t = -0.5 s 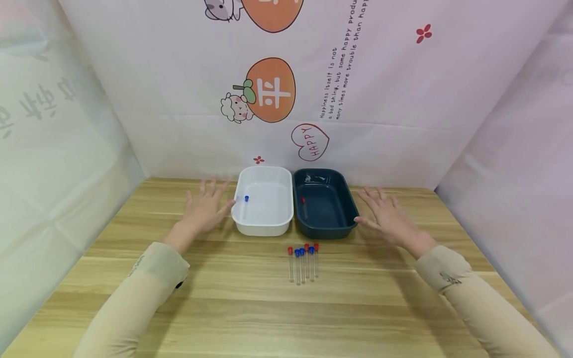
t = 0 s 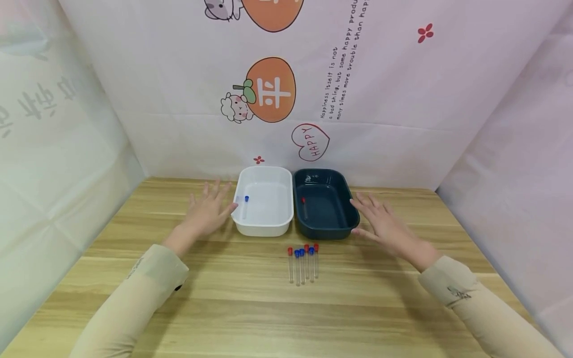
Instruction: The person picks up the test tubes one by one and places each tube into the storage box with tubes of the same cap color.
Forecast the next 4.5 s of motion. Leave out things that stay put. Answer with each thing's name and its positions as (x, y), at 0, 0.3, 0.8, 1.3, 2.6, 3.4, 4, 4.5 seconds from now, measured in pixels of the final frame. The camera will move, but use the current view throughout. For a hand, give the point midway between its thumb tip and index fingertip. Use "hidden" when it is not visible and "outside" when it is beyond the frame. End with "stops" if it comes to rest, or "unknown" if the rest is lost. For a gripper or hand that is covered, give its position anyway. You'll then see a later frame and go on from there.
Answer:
right hand: (357, 215) (354, 220) (344, 229) (326, 243) (320, 257) (321, 263) stops

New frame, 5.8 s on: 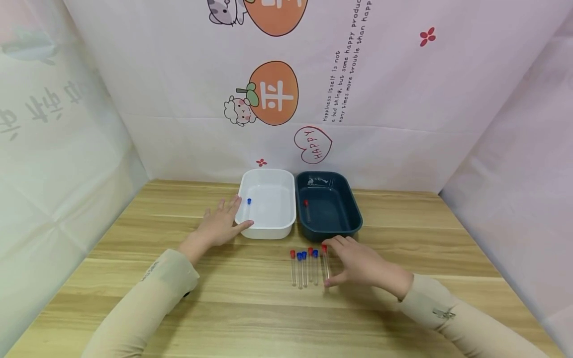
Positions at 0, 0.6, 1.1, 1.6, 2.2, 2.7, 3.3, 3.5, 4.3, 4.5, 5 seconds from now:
red-capped clear test tube: (326, 266) (327, 256) (323, 249) (324, 235) (327, 223) (326, 215) (327, 206) (323, 204) (317, 207) stops
right hand: (329, 263) (329, 254) (326, 247) (326, 235) (330, 222) (330, 214) (330, 205) (327, 203) (321, 207) stops

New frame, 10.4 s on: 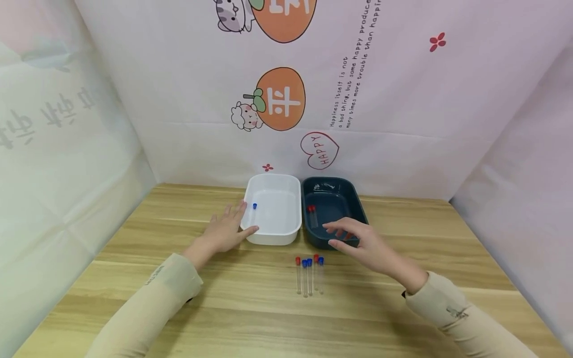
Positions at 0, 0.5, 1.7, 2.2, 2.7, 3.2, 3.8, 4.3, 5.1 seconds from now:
red-capped clear test tube: (316, 272) (316, 272) (316, 272) (316, 273) (317, 273) (317, 274) (312, 274) (309, 269) (310, 246)
right hand: (332, 236) (320, 250) (322, 270) (320, 272) (320, 272) (320, 272) (316, 273) (313, 268) (314, 245)

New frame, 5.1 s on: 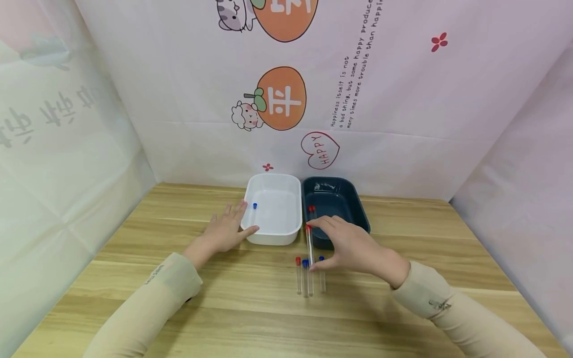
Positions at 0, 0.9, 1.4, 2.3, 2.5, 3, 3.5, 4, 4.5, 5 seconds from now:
red-capped clear test tube: (311, 247) (320, 225) (320, 218) (321, 215) (321, 215) (324, 214) (322, 215) stops
right hand: (315, 246) (325, 225) (325, 217) (326, 214) (326, 214) (329, 213) (326, 215) stops

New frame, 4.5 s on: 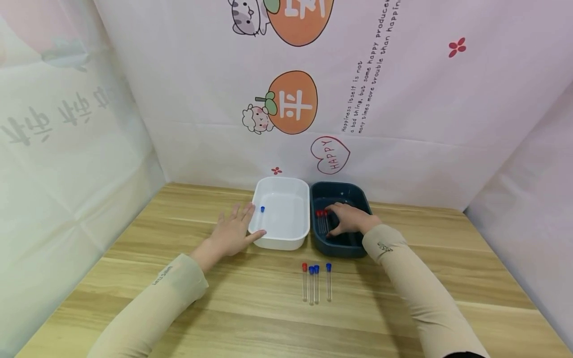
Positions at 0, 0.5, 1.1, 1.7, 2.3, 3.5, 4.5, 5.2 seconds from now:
right hand: (331, 222) (331, 222) (331, 223) (331, 223) (336, 220) (342, 214) (336, 257) (336, 278)

